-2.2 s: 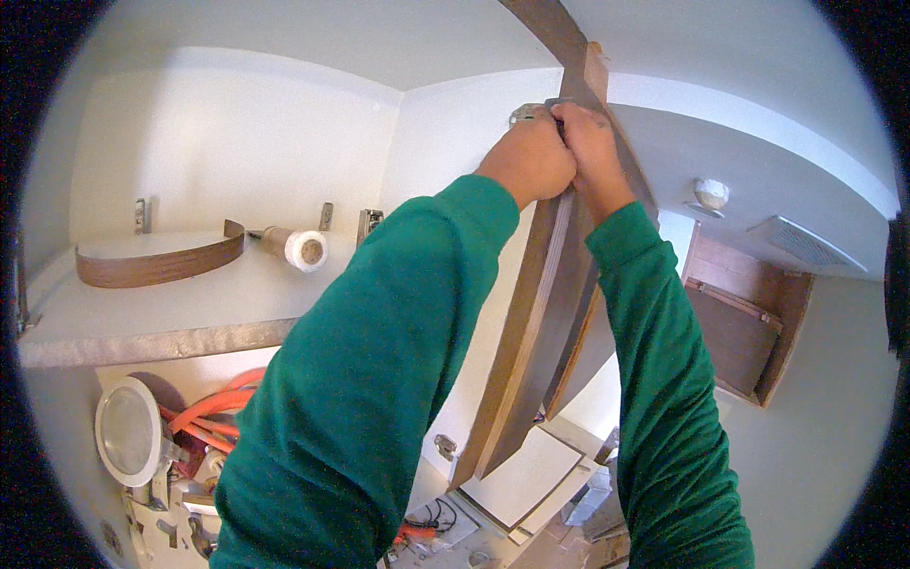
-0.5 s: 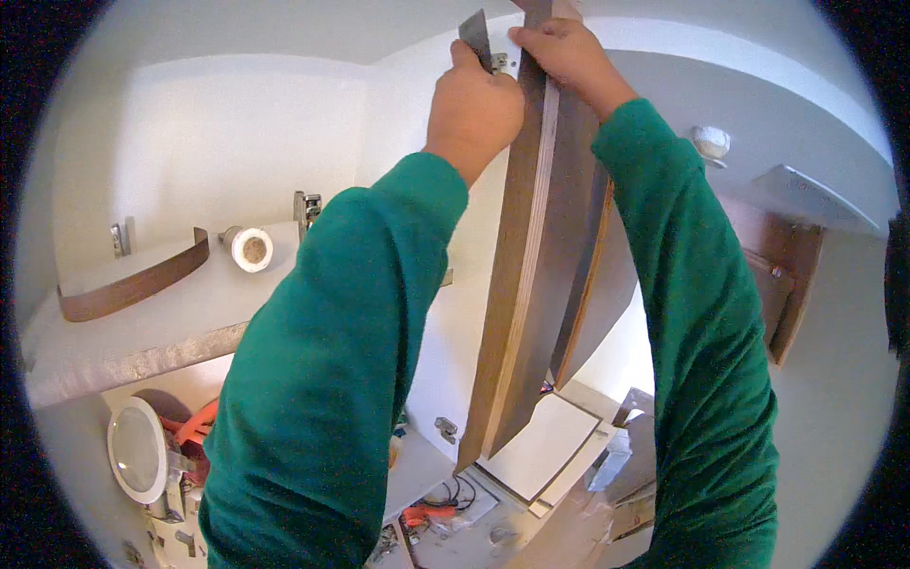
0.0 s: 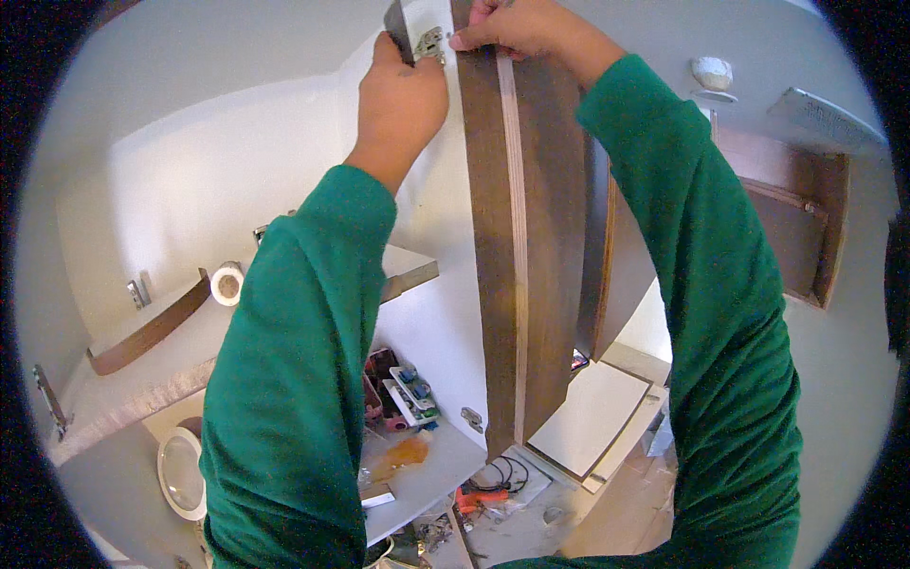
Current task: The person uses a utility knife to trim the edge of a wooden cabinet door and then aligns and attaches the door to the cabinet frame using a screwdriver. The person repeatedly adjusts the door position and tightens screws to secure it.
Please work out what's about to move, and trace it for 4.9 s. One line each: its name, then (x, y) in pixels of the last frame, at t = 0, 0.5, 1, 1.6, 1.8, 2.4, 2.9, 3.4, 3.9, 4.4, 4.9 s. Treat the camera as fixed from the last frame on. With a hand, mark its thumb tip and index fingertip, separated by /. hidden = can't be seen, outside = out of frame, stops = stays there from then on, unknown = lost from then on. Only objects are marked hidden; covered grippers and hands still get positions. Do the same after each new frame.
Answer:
flat metal blade: (398, 28) (396, 32) (391, 45) (424, 45) (423, 37) (431, 38) (439, 31) (444, 32) (441, 23) (447, 29) (417, 6)
brown wooden cabinet door: (547, 242) (555, 263) (551, 277) (548, 268) (547, 270) (550, 264) (546, 267) (545, 265) (547, 261) stops
left hand: (425, 56)/(397, 41) (413, 76)/(385, 41) (400, 92)/(379, 49) (428, 94)/(409, 39) (433, 78)/(406, 34) (431, 72)/(412, 39) (449, 49)/(419, 29) (452, 48)/(424, 34) (447, 36)/(424, 26) (450, 43)/(427, 36) (429, 24)/(400, 11)
right hand: (467, 28)/(482, 38) (493, 31)/(505, 15) (480, 42)/(493, 33) (497, 42)/(506, 34) (496, 45)/(505, 32) (500, 45)/(508, 31) (481, 46)/(489, 30) stops

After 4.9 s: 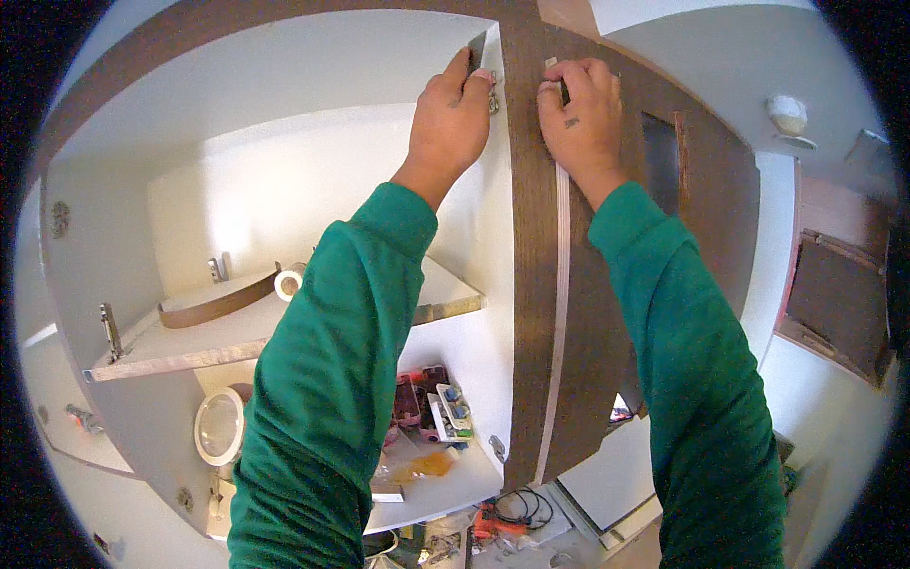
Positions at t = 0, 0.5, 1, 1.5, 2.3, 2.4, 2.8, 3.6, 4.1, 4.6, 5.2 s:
flat metal blade: (476, 53) (509, 85) (518, 85) (520, 84) (525, 78) (525, 77) (518, 74) (513, 71) (513, 75) (509, 72) (516, 61)
left hand: (485, 72)/(464, 55) (516, 102)/(503, 83) (525, 107)/(510, 87) (525, 105)/(510, 85) (527, 94)/(521, 81) (527, 92)/(521, 81) (525, 92)/(520, 82) (521, 83)/(519, 74) (518, 86)/(518, 89) (520, 87)/(518, 77) (523, 76)/(523, 73)
right hand: (546, 87)/(552, 73) (523, 80)/(524, 94) (519, 85)/(512, 96) (520, 86)/(513, 102) (526, 77)/(519, 90) (526, 78)/(519, 94) (518, 75)/(513, 94) (518, 68)/(508, 84) (517, 72)/(515, 85) (513, 69)/(507, 90) (523, 65)/(517, 81)

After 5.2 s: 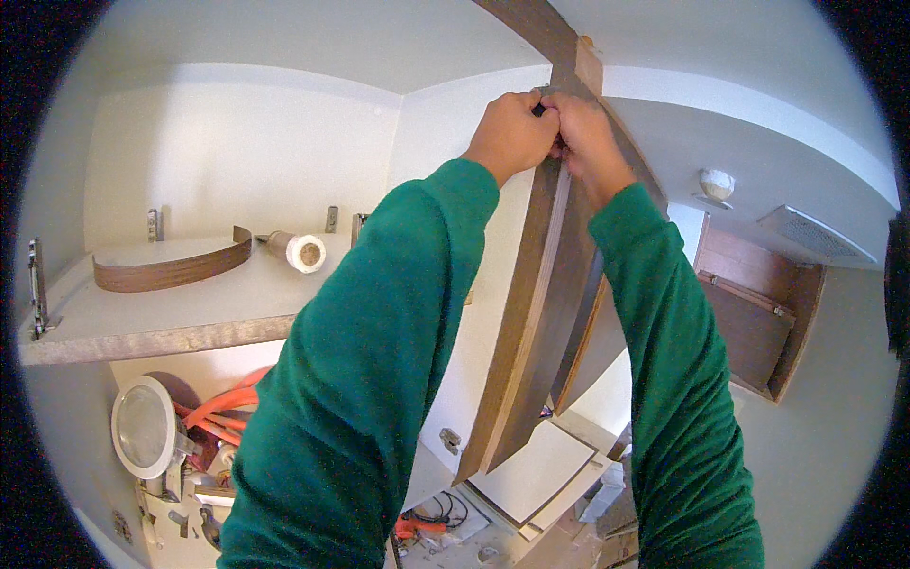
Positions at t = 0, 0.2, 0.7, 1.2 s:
left hand: (552, 114)/(540, 107) (548, 111)/(535, 101) (550, 107)/(543, 108) (545, 98)/(534, 88)
right hand: (545, 102)/(532, 112) (540, 98)/(523, 106) (545, 91)/(531, 103) (539, 82)/(528, 95)

